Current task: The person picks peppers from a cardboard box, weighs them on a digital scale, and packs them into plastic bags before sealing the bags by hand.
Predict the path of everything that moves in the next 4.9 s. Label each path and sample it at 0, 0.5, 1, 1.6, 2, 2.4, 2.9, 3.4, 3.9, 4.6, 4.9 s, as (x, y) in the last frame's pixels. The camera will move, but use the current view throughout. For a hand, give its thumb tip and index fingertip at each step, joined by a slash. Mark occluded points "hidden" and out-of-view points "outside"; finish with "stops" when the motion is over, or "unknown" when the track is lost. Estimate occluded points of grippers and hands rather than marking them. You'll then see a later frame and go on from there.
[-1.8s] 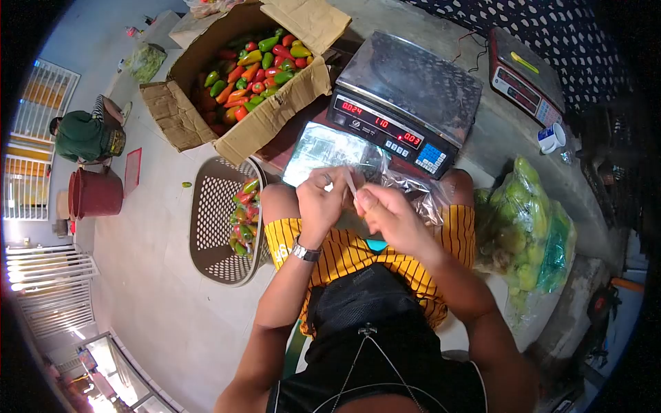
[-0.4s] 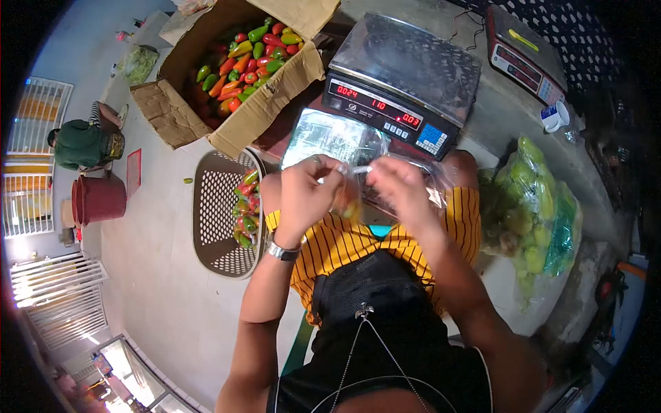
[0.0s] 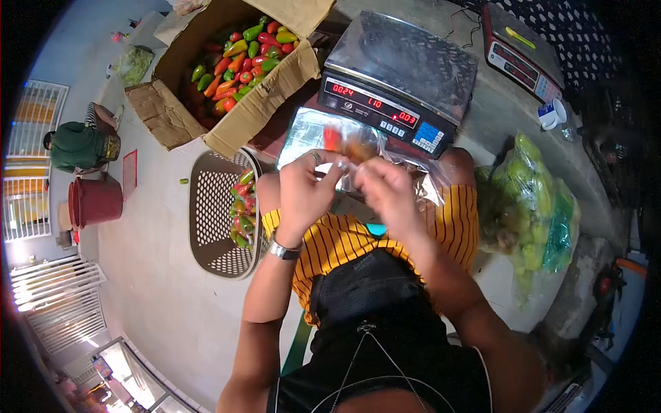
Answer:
clear plastic bag filled with peppers: (349, 145) (359, 123) (342, 201) (358, 217) (363, 213) (360, 207) (372, 185) (366, 170) (372, 165) stops
left hand: (339, 166)/(341, 162) (342, 174)/(341, 167) (339, 180)/(340, 174) (354, 192)/(358, 188) (349, 188)/(353, 185) (349, 177)/(350, 178) (360, 184)/(361, 181) (352, 185)/(352, 183) (351, 180)/(353, 178) stops
right hand: (361, 171)/(358, 187) (354, 189)/(345, 206) (360, 180)/(362, 177) (359, 187)/(358, 181) (366, 189)/(364, 178) (366, 193)/(360, 170) (369, 194)/(370, 182) (362, 197)/(367, 186) (365, 185)/(365, 178) (364, 181)/(367, 182) (362, 178)/(368, 175)

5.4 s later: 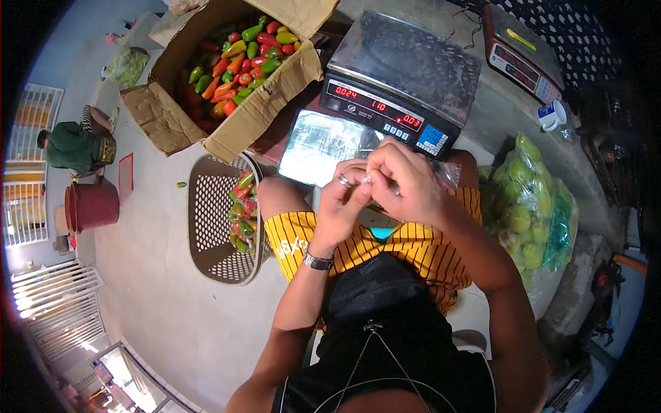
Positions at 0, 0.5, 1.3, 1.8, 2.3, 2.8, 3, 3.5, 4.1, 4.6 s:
clear plastic bag filled with peppers: (378, 202) (399, 186) (428, 72) (427, 86) (414, 83) (414, 83) (414, 83) (410, 80) (251, 228) (244, 216)
left hand: (370, 187)/(372, 181) (393, 160)/(391, 156) (438, 57)/(430, 55) (429, 114)/(435, 79) (388, 94)/(389, 44) outside outside (304, 313)/(271, 293) (225, 216)/(230, 217) (271, 196)/(270, 195)
right hand: (372, 178)/(378, 169) (420, 147)/(424, 142) (467, 183)/(471, 183) (456, 184)/(459, 186) (457, 187)/(461, 188) (446, 147)/(456, 141) (455, 129)/(467, 118) (433, 105)/(433, 96) (413, 180)/(426, 170) (459, 181)/(465, 180)

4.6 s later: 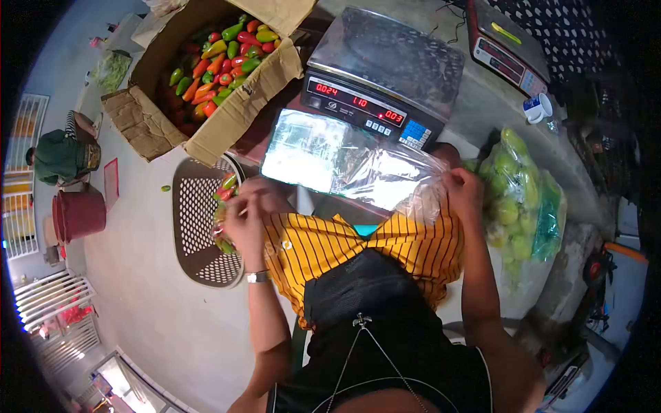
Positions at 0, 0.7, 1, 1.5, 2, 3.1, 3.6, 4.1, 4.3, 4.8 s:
empty clear plastic bag: (387, 176) (393, 180) (318, 142) (280, 112) (317, 170) (329, 182) (338, 186) (347, 196) (351, 195) (340, 195)
left hand: (253, 197)/(252, 196) (386, 169)/(390, 162) (290, 107)/(286, 104) (257, 93)/(259, 97) (303, 151)/(297, 142) (313, 151)/(310, 156) (325, 163)/(321, 168) (325, 162)/(321, 169) (335, 177)/(334, 177) (327, 198)/(320, 198)
right hand: (444, 176)/(450, 174) (414, 161)/(418, 150) (384, 168)/(391, 145) (392, 177)/(399, 162) (355, 134)/(352, 126) (358, 115)/(366, 121) (356, 128)/(362, 131) (336, 177)/(346, 167) (349, 178)/(351, 175) (356, 180)/(361, 177)

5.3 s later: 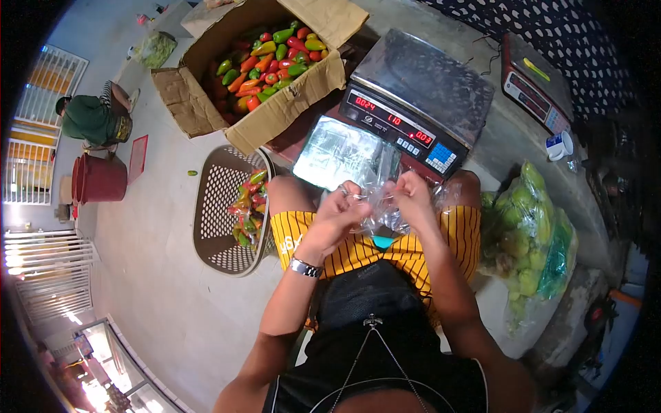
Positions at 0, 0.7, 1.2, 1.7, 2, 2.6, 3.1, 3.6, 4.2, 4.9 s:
empty clear plastic bag: (376, 208) (369, 202) (371, 192) (366, 201) (355, 197) (358, 186) (356, 180) (302, 173) (303, 165) (296, 168)
bright green pepper: hidden hidden hidden hidden hidden hidden hidden (288, 56) (293, 49) (435, 92)
green and orange pepper: hidden hidden hidden hidden hidden hidden hidden hidden (298, 41) (447, 85)
left hand: (370, 200)/(357, 201) (353, 190)/(338, 207) (350, 196)/(342, 200) (362, 205)/(358, 195) (341, 174)/(335, 169) (342, 189)/(345, 174) (339, 189)/(338, 175) (300, 182)/(292, 174) (293, 175)/(293, 170) (288, 178)/(288, 173)
right hand: (387, 185)/(391, 186) (385, 196)/(394, 192) (394, 178)/(399, 173) (391, 186)/(399, 174) (368, 209)/(376, 195) (381, 195)/(370, 187) (373, 196)/(377, 172) (280, 69)/(280, 50) (286, 57)/(292, 37) (418, 88)/(438, 76)

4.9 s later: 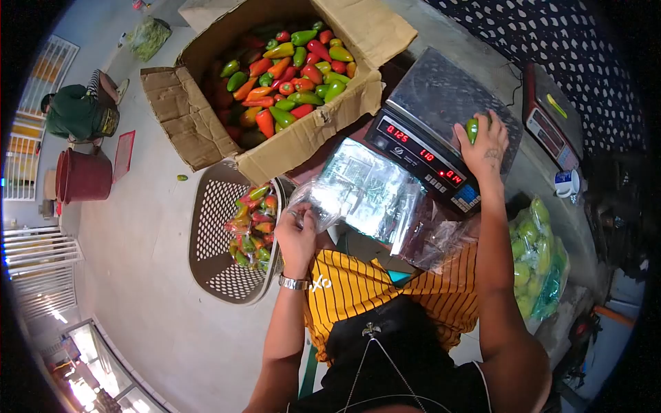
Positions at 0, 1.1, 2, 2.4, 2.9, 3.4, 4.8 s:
plump red-orange pepper: (265, 123) (262, 125) (276, 115) (454, 75) (454, 92) stops
olive green pepper: hidden hidden (283, 132) (452, 100) (463, 118) (468, 116) (468, 116)
right hand: (459, 126)/(480, 116) (267, 143)/(255, 109) (274, 128)/(275, 102) (444, 79)/(457, 65) (451, 95)/(464, 87) (454, 93)/(463, 85) (336, 65)/(335, 61)

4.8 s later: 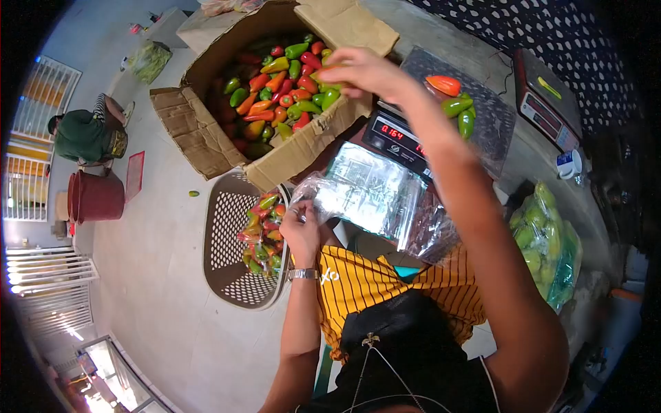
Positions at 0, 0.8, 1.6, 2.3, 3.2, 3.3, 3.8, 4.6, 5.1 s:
empty clear plastic bag: (315, 196) (311, 195) (313, 197) (311, 195) (310, 195) (311, 195) (318, 196) (393, 200) (392, 195)
bright green pepper: (467, 122) (467, 122) (467, 122) (467, 122) (467, 122) (467, 122) (469, 115) (480, 110) (481, 120)
slender orange pepper: hidden (280, 105) (487, 137) (486, 138) (484, 138) (483, 136) hidden hidden (470, 175)
left hand: (309, 207)/(308, 205) (304, 207)/(305, 203) (306, 211)/(307, 207) (307, 209)/(307, 205) (306, 209)/(306, 206) (306, 208)/(306, 205) (313, 207)/(311, 204) (378, 208)/(380, 204) (379, 203)/(377, 186)
right hand: (322, 73)/(323, 70) (271, 85)/(273, 90) (481, 145)/(493, 140) (484, 143)/(506, 130) (472, 142)/(494, 125) (465, 140)/(490, 120) (462, 119)/(477, 101) (477, 125)/(488, 102) (483, 135)/(484, 112)

